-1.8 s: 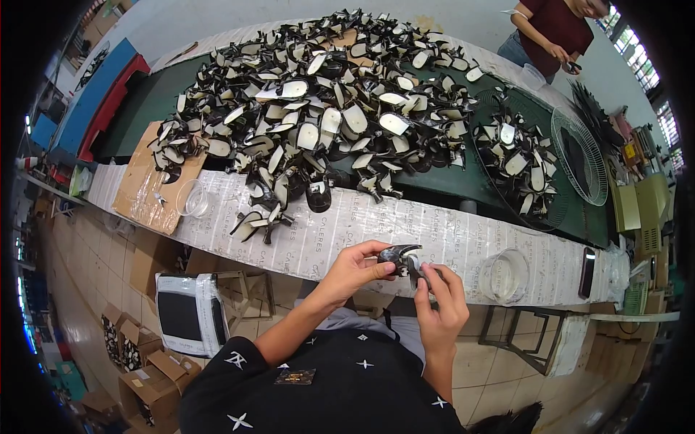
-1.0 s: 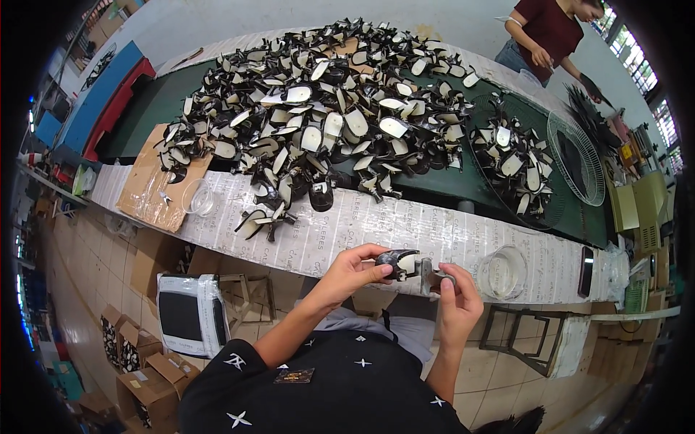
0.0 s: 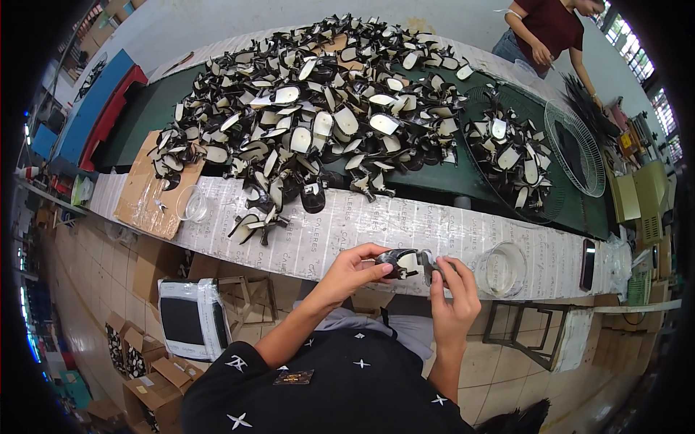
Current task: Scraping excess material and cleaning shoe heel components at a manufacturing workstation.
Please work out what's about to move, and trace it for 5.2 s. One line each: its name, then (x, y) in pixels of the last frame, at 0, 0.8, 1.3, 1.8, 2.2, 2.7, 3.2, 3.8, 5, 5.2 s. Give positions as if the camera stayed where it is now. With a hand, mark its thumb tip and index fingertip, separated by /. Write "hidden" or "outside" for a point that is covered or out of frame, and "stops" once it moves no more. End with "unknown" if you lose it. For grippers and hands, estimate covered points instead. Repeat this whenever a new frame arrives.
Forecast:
grey metal scraper tool: (429, 266) (408, 272) (429, 270) (429, 251) (424, 230) (412, 236) (406, 229) (409, 228) (414, 230) (414, 232)
black and white shoe heel: (399, 263) (391, 259) (392, 259) (386, 248) (334, 294) (508, 250) hidden hidden hidden hidden
black and white shoe heel: hidden hidden hidden hidden hidden hidden hidden (384, 116) (333, 221) (352, 240)
left hand: (389, 266)/(394, 256) (382, 257)/(388, 253) (379, 255)/(385, 253) (364, 249)/(377, 241) (323, 289)/(358, 267) (499, 250)/(512, 236) (422, 121)/(415, 92) (373, 129)/(373, 124) (327, 224)/(334, 213) (338, 236)/(343, 220)
right hand: (437, 274)/(441, 260) (420, 279)/(424, 264) (437, 276)/(443, 263) (444, 256)/(445, 244) (440, 232)/(436, 223) (418, 231)/(417, 222) (419, 232)/(417, 222) (422, 229)/(420, 219) (428, 232)/(425, 224) (431, 233)/(427, 225)

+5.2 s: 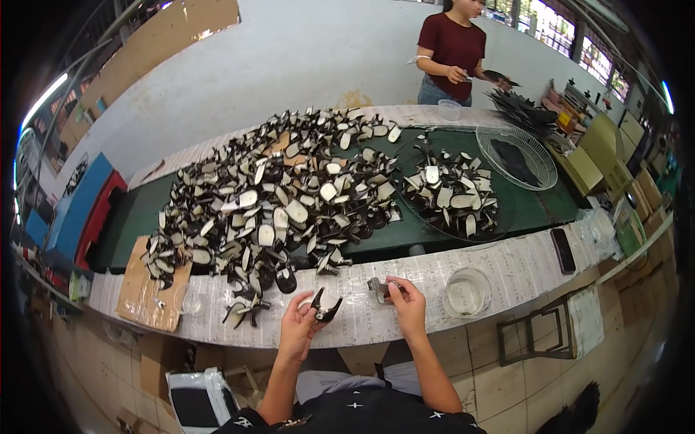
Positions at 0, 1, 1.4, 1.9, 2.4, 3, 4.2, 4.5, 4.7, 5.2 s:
grey metal scraper tool: (378, 289) (383, 314) (372, 324) (373, 329) (382, 322) (377, 314) (383, 317) (375, 319) (367, 319) (394, 311)
black and white shoe heel: (325, 308) (341, 310) (358, 316) (359, 318) (361, 317) (362, 317) (358, 313) stops
left hand: (312, 307)/(314, 293) (332, 319)/(338, 309) (350, 324)/(356, 317) (351, 326)/(358, 319) (351, 325)/(359, 316) (354, 325)/(361, 316) (346, 316)/(357, 312) stops
right hand: (392, 285)/(388, 279) (397, 319)/(396, 305) (381, 332)/(380, 319) (387, 329)/(385, 317) (394, 323)/(393, 310) (388, 319)/(385, 306) (392, 322)/(391, 308) (385, 323)/(383, 310) (378, 325)/(377, 311) (404, 317)/(404, 304)

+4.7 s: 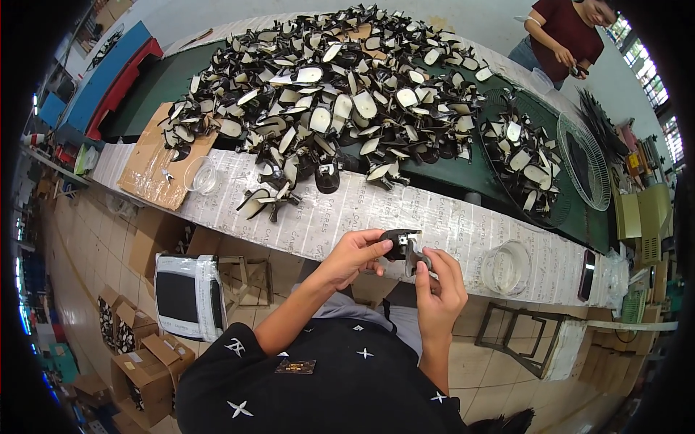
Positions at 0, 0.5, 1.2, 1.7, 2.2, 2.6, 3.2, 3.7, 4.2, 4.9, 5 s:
grey metal scraper tool: (413, 256) (442, 258) (444, 226) (439, 229) (436, 223) (436, 223) (429, 220) (429, 205) (436, 231) (445, 271) (440, 295)
black and white shoe heel: (400, 243) (401, 242) (367, 280) hidden hidden hidden hidden hidden hidden hidden hidden
black and white shoe heel: hidden hidden hidden hidden (404, 99) (392, 94) (389, 210) (390, 212) (358, 241) (387, 258) (395, 267)
left hand: (388, 243)/(398, 241) (386, 241)/(398, 237) (368, 287)/(400, 274) (526, 175)/(536, 162) (414, 127)/(414, 117) (400, 92)/(395, 91) (381, 195)/(395, 193) (377, 216)/(391, 207) (353, 241)/(360, 225) (371, 264)/(381, 252) (379, 271)/(389, 260)
right hand: (422, 267)/(427, 251) (450, 268)/(456, 255) (461, 230)/(458, 221) (451, 231)/(449, 221) (452, 227)/(449, 219) (452, 226)/(448, 218) (439, 221)/(438, 213) (437, 207)/(439, 203) (445, 206)/(440, 206) (460, 283)/(462, 269) (455, 304)/(459, 291)

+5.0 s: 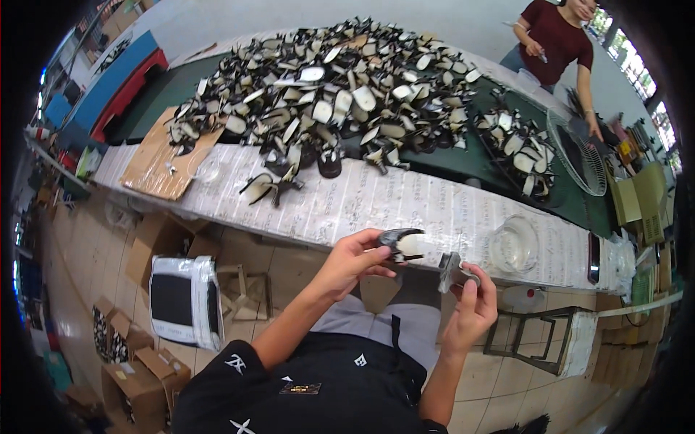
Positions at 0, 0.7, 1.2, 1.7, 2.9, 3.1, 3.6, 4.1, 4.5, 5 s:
grey metal scraper tool: (451, 272) (419, 284) (436, 285) (424, 280) (464, 290) (464, 290) (463, 291) (448, 292) (422, 283) (436, 285)
black and white shoe heel: (401, 245) (408, 271) (410, 270) (408, 274) (409, 316) (406, 319) (408, 328) (402, 265) stops
left hand: (385, 249)/(394, 240) (397, 276)/(403, 269) (398, 272)/(405, 265) (399, 278)/(403, 269) (384, 308)/(406, 303) (380, 312)/(404, 306) (383, 325)/(405, 315) (392, 266)/(395, 264) stops
right hand: (467, 281)/(469, 267) (427, 297)/(434, 283) (453, 291)/(453, 277) (430, 289)/(436, 276) (483, 299)/(484, 285) (482, 299)/(484, 284) (481, 299)/(482, 284) (462, 304)/(468, 288) (433, 294)/(441, 278) (443, 295)/(450, 280)

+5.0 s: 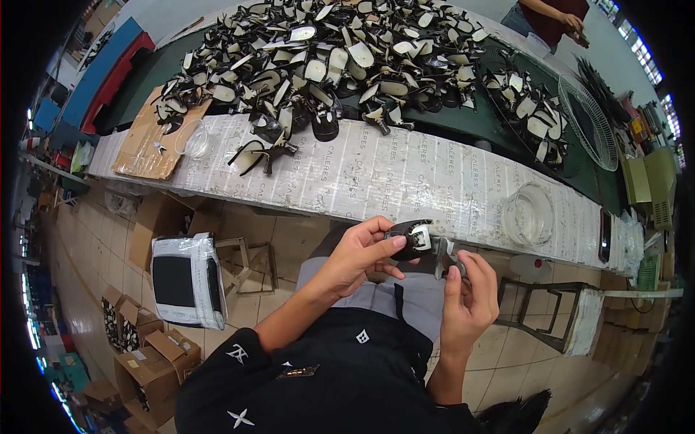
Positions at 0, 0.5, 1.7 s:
grey metal scraper tool: (445, 258) (472, 250) (437, 155)
left hand: (399, 238)/(401, 237) (393, 237)/(406, 238) (452, 56)/(448, 39)
right hand: (453, 269)/(462, 253) (485, 261)/(491, 248) (448, 154)/(450, 149)

